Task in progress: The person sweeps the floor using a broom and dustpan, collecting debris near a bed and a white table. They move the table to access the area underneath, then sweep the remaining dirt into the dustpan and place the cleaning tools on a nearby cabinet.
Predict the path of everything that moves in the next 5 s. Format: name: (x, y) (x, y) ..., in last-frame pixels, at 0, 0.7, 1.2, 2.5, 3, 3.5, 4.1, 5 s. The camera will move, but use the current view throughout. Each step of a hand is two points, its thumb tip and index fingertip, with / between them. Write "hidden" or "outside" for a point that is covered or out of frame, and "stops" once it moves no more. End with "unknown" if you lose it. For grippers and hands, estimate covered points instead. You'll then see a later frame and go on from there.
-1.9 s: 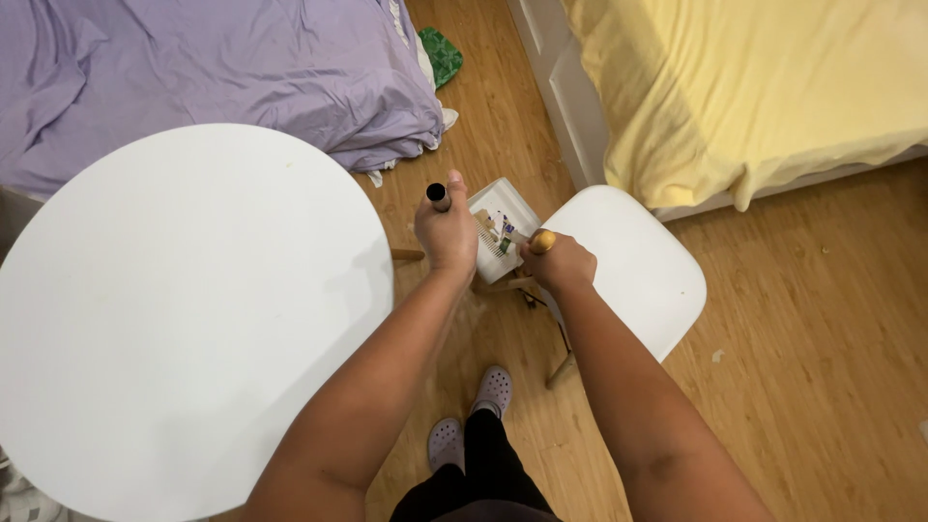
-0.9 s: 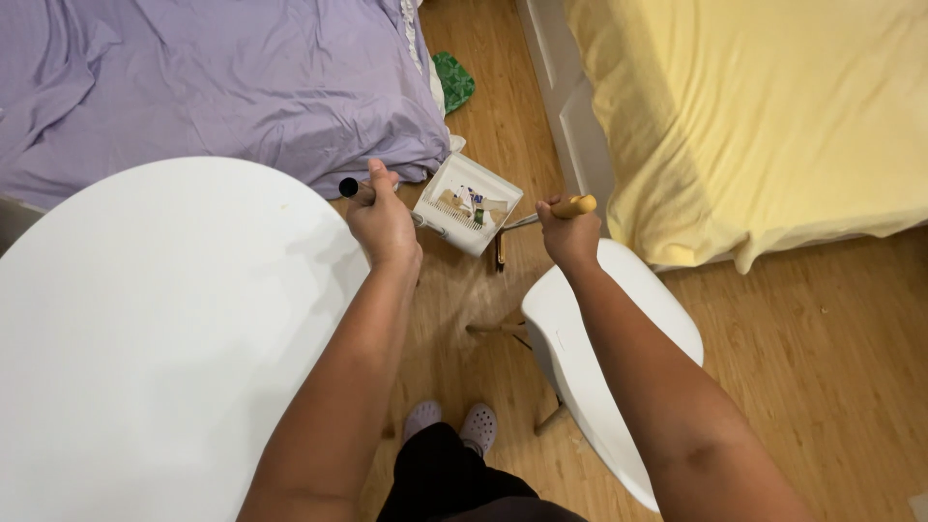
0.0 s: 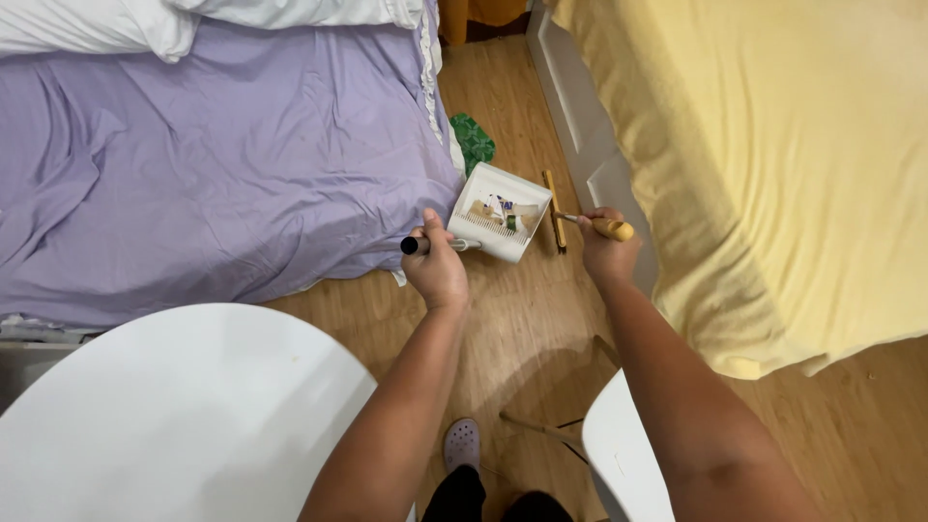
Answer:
white long-handled dustpan: (499, 213) (497, 177) (515, 114) (529, 16) outside outside (543, 4) (541, 10)
broom with yellow grip and black bristles: (573, 218) (571, 145) (567, 84) outside outside outside outside outside
left hand: (426, 212)/(446, 242) (431, 156)/(444, 185) (449, 98)/(462, 128) (513, 11)/(514, 19) outside/(521, 9) outside/(538, 8) outside outside/(529, 1)
right hand: (582, 218)/(591, 217) (584, 145)/(592, 147) (577, 99)/(584, 96) (582, 12)/(585, 4) (572, 9)/(565, 1) (556, 14)/(554, 9) outside outside

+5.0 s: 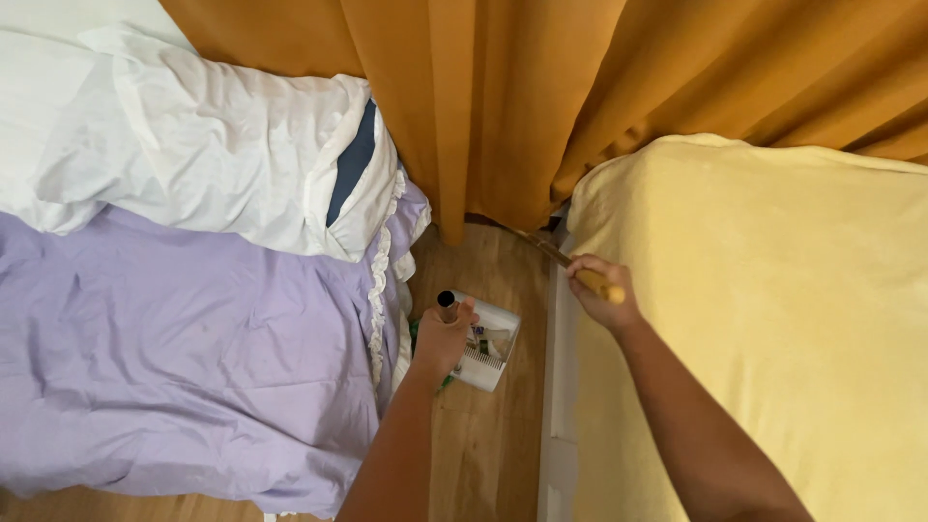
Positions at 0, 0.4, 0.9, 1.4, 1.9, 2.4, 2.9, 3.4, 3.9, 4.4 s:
white long-handled dustpan: (481, 342) (481, 348) (455, 337) (429, 355) (425, 377) (440, 420) (435, 435) (439, 517) (459, 501) (480, 479)
broom with yellow grip and black bristles: (551, 252) (508, 307) (524, 259) (464, 290) (490, 317) (499, 378) (526, 430) (504, 451) (531, 471) (530, 429)
left hand: (471, 301)/(474, 317) (470, 310)/(472, 325) (446, 334)/(454, 353) (410, 353)/(416, 383) (430, 385)/(421, 417) (451, 418)/(436, 446) (448, 457)/(436, 472) outside (456, 518)/outside (479, 492)/(472, 500)
right hand: (567, 277)/(567, 273) (525, 315)/(527, 316) (543, 286)/(544, 284) (481, 319)/(480, 316) (529, 319)/(528, 320) (524, 401)/(519, 403) (576, 454)/(573, 459) (507, 477)/(509, 476) (569, 438)/(573, 441) (537, 451)/(536, 450)

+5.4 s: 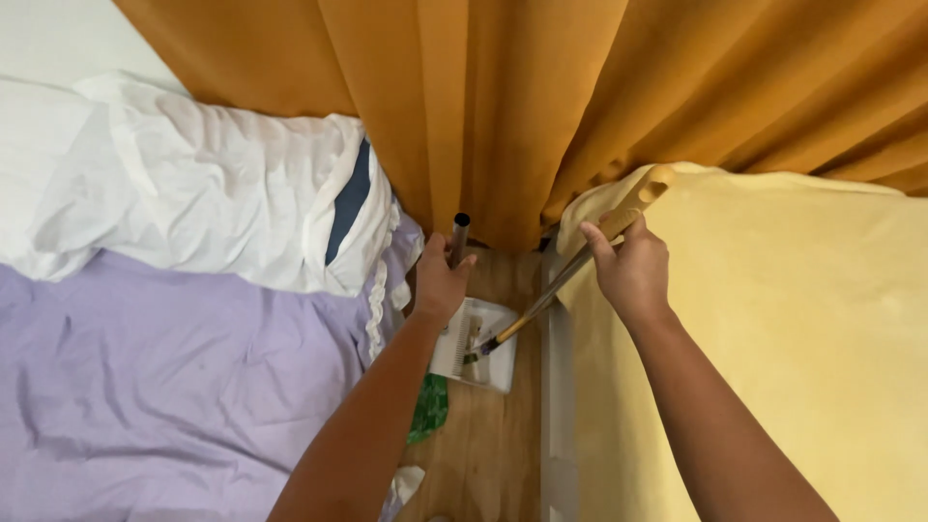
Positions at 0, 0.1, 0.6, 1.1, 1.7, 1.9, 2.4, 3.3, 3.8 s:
white long-handled dustpan: (473, 344) (473, 335) (500, 286) (504, 269) (502, 252) (500, 259) (495, 314) stops
broom with yellow grip and black bristles: (551, 293) (553, 276) (533, 232) (517, 228) (504, 253) (507, 233) (526, 197) stops
left hand: (471, 257)/(452, 249) (480, 235)/(460, 227) (500, 176)/(491, 170) (497, 143)/(485, 145) (505, 180)/(474, 134) (502, 191)/(475, 146) (518, 189)/(498, 158) (478, 277)/(463, 228) (455, 348)/(440, 291)
right hand: (585, 228)/(614, 230) (572, 208)/(604, 205) (539, 122)/(567, 122) (526, 104)/(536, 122) (523, 153)/(528, 151) (525, 140)/(531, 122) (522, 182)/(540, 138) (501, 280)/(512, 227) (486, 356)/(497, 298)

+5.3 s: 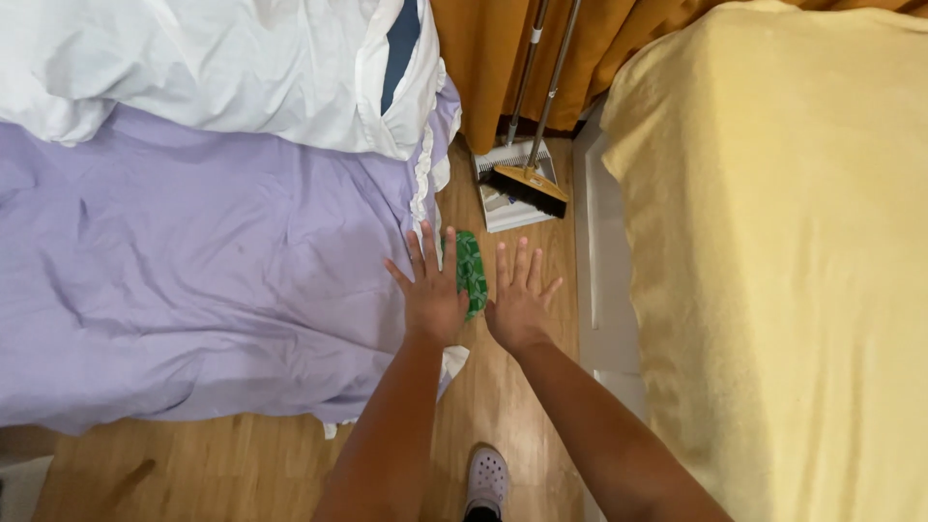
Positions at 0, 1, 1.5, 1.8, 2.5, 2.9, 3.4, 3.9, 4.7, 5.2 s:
green leaf-patterned cloth: (470, 271) (470, 271) (470, 271) (470, 271) (458, 274) (462, 282) (442, 295) (467, 281) (469, 304) (456, 272)
left hand: (463, 295)/(447, 230) (453, 311)/(441, 259) (450, 310)/(442, 262) (445, 300)/(446, 264) (447, 309)/(449, 269) (448, 312)/(446, 273) (467, 317)/(467, 281) (477, 311)/(478, 295) (461, 294)/(461, 300) (446, 296)/(435, 272)
right hand: (487, 306)/(504, 244) (457, 315)/(472, 274) (456, 320)/(471, 279) (454, 329)/(462, 286) (452, 340)/(454, 309) (465, 335)/(457, 319) (471, 311)/(472, 305) (499, 309)/(494, 308) (493, 307)/(482, 301) (469, 258)/(458, 248)

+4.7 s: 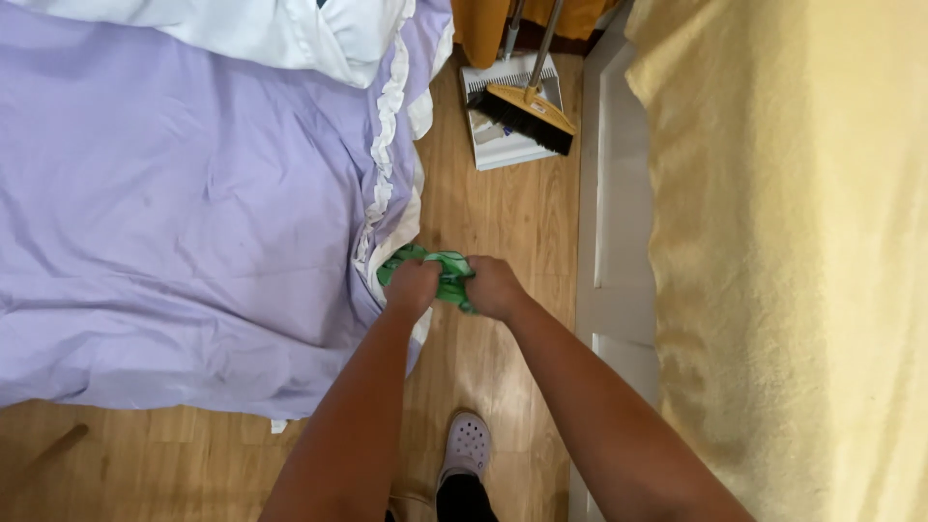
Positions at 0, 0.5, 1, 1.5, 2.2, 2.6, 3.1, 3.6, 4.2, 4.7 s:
green leaf-patterned cloth: (444, 274) (422, 222) (413, 227) (410, 251) (399, 213) hidden hidden hidden hidden hidden
left hand: (433, 263)/(434, 269) (416, 263)/(405, 232) (394, 265)/(386, 237) (370, 245)/(369, 242) (392, 217)/(375, 201) (394, 215)/(375, 198) (413, 213)/(417, 205) (425, 238)/(415, 181) (460, 192)/(448, 143) (499, 111)/outside
right hand: (471, 283)/(457, 274) (445, 218)/(432, 205) (451, 214)/(434, 220) (434, 255)/(428, 241) (376, 229)/(375, 219) (397, 231)/(378, 228) (440, 205)/(420, 197) (457, 208)/(463, 198) (460, 192)/(489, 148) (519, 108)/(563, 21)

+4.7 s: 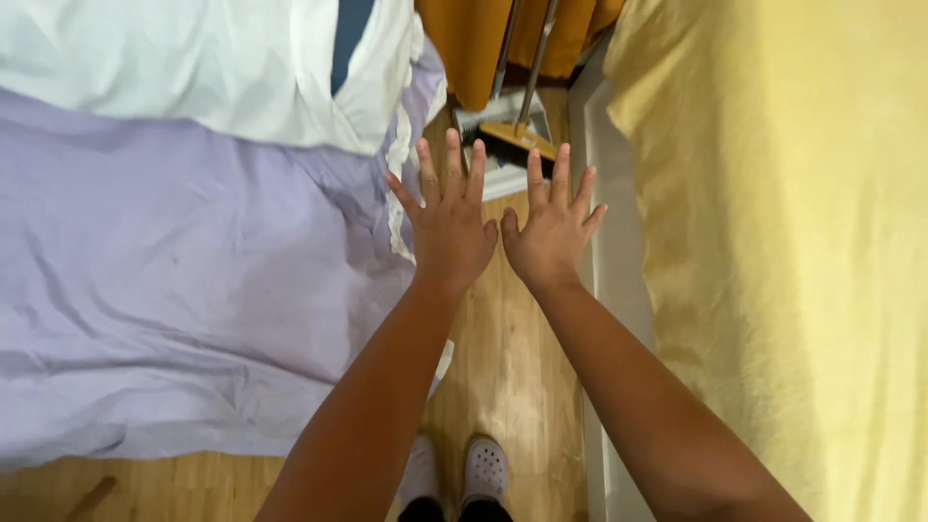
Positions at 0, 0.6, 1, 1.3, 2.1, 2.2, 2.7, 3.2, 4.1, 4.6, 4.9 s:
white long-handled dustpan: (505, 145) (505, 145) (505, 145) (505, 145) (540, 161) (542, 157) (532, 145) (497, 192) (511, 298) (514, 334) (496, 364)
broom with yellow grip and black bristles: (529, 90) (529, 90) (529, 90) (529, 90) outside (601, 0) (627, 33) outside (561, 209) (562, 285) (558, 351)
left hand: (492, 223)/(476, 142) (519, 83)/outside outside outside outside outside outside outside (513, 229)/(490, 229) (506, 337)/(476, 334) (460, 426)/(430, 421)
right hand: (508, 217)/(536, 151) (557, 95)/(589, 4) outside outside outside outside outside outside (586, 240)/(590, 225) (588, 322)/(594, 313) (582, 388)/(592, 376)

